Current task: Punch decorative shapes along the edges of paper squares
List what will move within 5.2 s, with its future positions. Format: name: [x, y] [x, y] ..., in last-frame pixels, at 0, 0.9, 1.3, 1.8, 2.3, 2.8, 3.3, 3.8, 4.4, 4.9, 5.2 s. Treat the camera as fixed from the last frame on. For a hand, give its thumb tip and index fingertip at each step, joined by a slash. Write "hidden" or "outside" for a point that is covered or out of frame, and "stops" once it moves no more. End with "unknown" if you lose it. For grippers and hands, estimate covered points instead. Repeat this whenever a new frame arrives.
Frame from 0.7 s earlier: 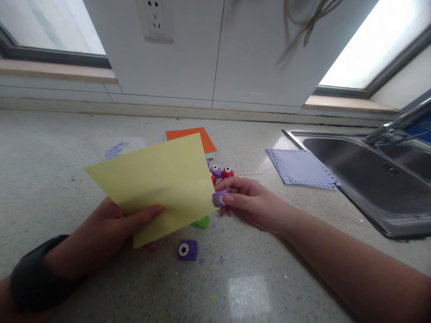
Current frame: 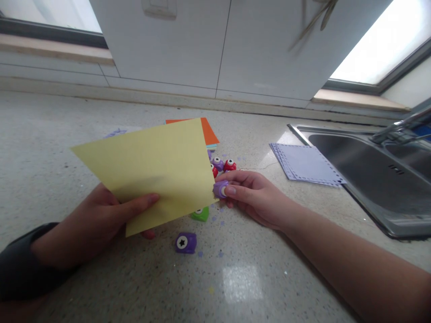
yellow paper sheet: [158, 173] [158, 172] [157, 173] [158, 172] [158, 170] [158, 171] [159, 168] [160, 166] [158, 163] [161, 170] [163, 174]
light purple craft punch: [221, 189] [220, 190] [219, 190] [217, 192] [217, 193] [216, 193] [233, 190] [229, 215] stops
red craft punch: hidden hidden hidden hidden hidden hidden hidden [244, 177] [244, 174] [256, 162] [248, 169]
left hand: [159, 199]/[158, 183] [158, 199]/[159, 179] [159, 198]/[161, 179] [160, 199]/[162, 177] [161, 199]/[162, 175] [163, 198]/[163, 178] [162, 194]/[160, 177] [159, 193]/[160, 174] [157, 185]/[157, 169] [160, 186]/[159, 172] [162, 187]/[161, 176]
right hand: [221, 190]/[214, 185] [219, 192]/[213, 188] [218, 192]/[213, 188] [217, 195]/[212, 190] [217, 196]/[212, 192] [217, 195]/[212, 192] [230, 193]/[223, 192] [226, 222]/[232, 217] [245, 172]/[241, 167] [253, 171]/[255, 162] [243, 176]/[237, 159]

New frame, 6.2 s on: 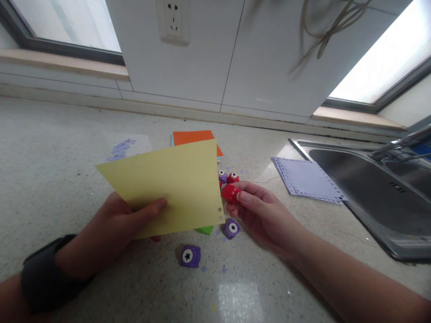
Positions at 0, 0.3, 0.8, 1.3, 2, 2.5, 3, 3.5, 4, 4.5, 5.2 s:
red craft punch: [231, 194] [237, 194] [232, 197] [230, 199] [225, 206] [224, 209] stops
right hand: [236, 195]/[232, 191] [239, 197]/[234, 182] [234, 198]/[239, 195] [231, 200]/[235, 199] [225, 207]/[220, 205] [222, 207]/[221, 211] [221, 209]/[219, 213] stops

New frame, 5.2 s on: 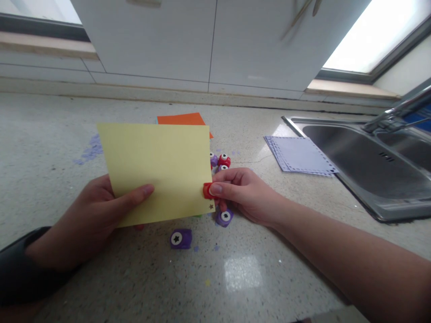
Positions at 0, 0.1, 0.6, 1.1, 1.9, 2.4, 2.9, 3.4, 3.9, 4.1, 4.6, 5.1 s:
left hand: [155, 194]/[158, 179] [156, 194]/[158, 179] [156, 195]/[157, 180] [154, 194]/[156, 179] [155, 195]/[156, 180] [155, 195]/[154, 185] [155, 196]/[152, 187] [153, 196]/[149, 185] stops

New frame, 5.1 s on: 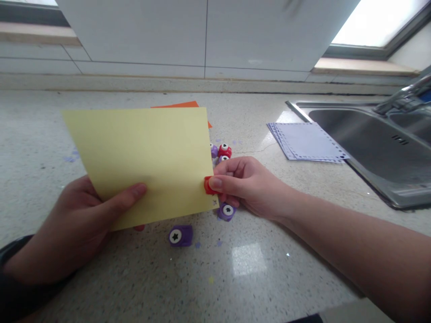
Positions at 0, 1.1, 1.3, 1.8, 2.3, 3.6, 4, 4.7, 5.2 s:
yellow paper sheet: [149, 165] [147, 164] [147, 164] [148, 165] [151, 167] [175, 179] [198, 167] [213, 133] [215, 129]
red craft punch: [211, 185] [211, 187] [211, 187] [214, 190] [216, 196] [238, 188] [245, 213] stops
left hand: [147, 191]/[143, 179] [147, 195]/[142, 181] [146, 195]/[141, 179] [150, 197]/[144, 181] [150, 200]/[146, 185] [149, 191]/[155, 183] [157, 176]/[169, 155] [187, 152]/[190, 151] [203, 165]/[207, 160]
right hand: [205, 184]/[214, 192] [206, 188]/[215, 193] [206, 193]/[217, 193] [205, 202]/[220, 193] [206, 202]/[225, 197] [226, 187]/[229, 189] [244, 159]/[243, 177] [259, 136]/[247, 149] [259, 133]/[249, 144]

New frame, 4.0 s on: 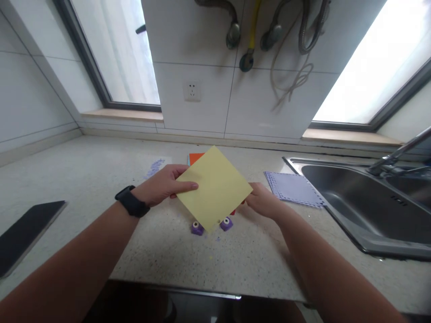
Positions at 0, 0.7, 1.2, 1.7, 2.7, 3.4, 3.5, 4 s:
yellow paper sheet: [213, 187] [221, 175] [223, 173] [224, 173] [224, 172] [212, 163] [206, 157] [205, 156]
red craft punch: [233, 212] [233, 212] [233, 212] [233, 212] [233, 212] [233, 212] [233, 212] [222, 212]
left hand: [200, 186]/[202, 181] [209, 181]/[210, 181] [215, 187]/[217, 187] [217, 194]/[221, 189] [219, 196]/[220, 195] [212, 181]/[216, 184] [209, 176]/[213, 178] [209, 175]/[211, 170]
right hand: [237, 190]/[237, 201] [242, 178]/[239, 184] [242, 177]/[240, 182] [243, 177]/[241, 182] [243, 177]/[242, 183] [241, 177]/[237, 177] [235, 186]/[235, 191] [231, 193]/[229, 198]

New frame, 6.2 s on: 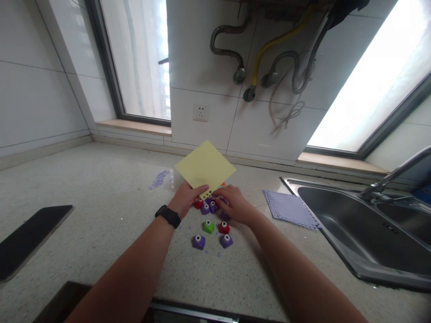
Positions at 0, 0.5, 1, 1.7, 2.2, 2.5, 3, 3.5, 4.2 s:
yellow paper sheet: [205, 168] [205, 167] [207, 168] [214, 174] [216, 172] [219, 172] [219, 172] [219, 175] [225, 181]
green craft punch: [208, 226] [208, 226] [216, 211] [238, 196] [234, 202] [233, 203] [234, 203] [234, 203] [231, 206]
left hand: [210, 186]/[210, 181] [207, 184]/[207, 180] [208, 182]/[209, 181] [219, 191]/[218, 189] [220, 192]/[216, 197] [220, 194]/[218, 197] [220, 195]/[218, 197] [221, 196]/[219, 197] [223, 200]/[222, 202]
right hand: [218, 201]/[212, 198] [213, 210]/[211, 209] [219, 216]/[218, 213] [241, 198]/[242, 195] [233, 206]/[231, 200] [232, 208]/[231, 201] [233, 206]/[232, 200] [234, 205]/[231, 201] [231, 206]/[228, 207]

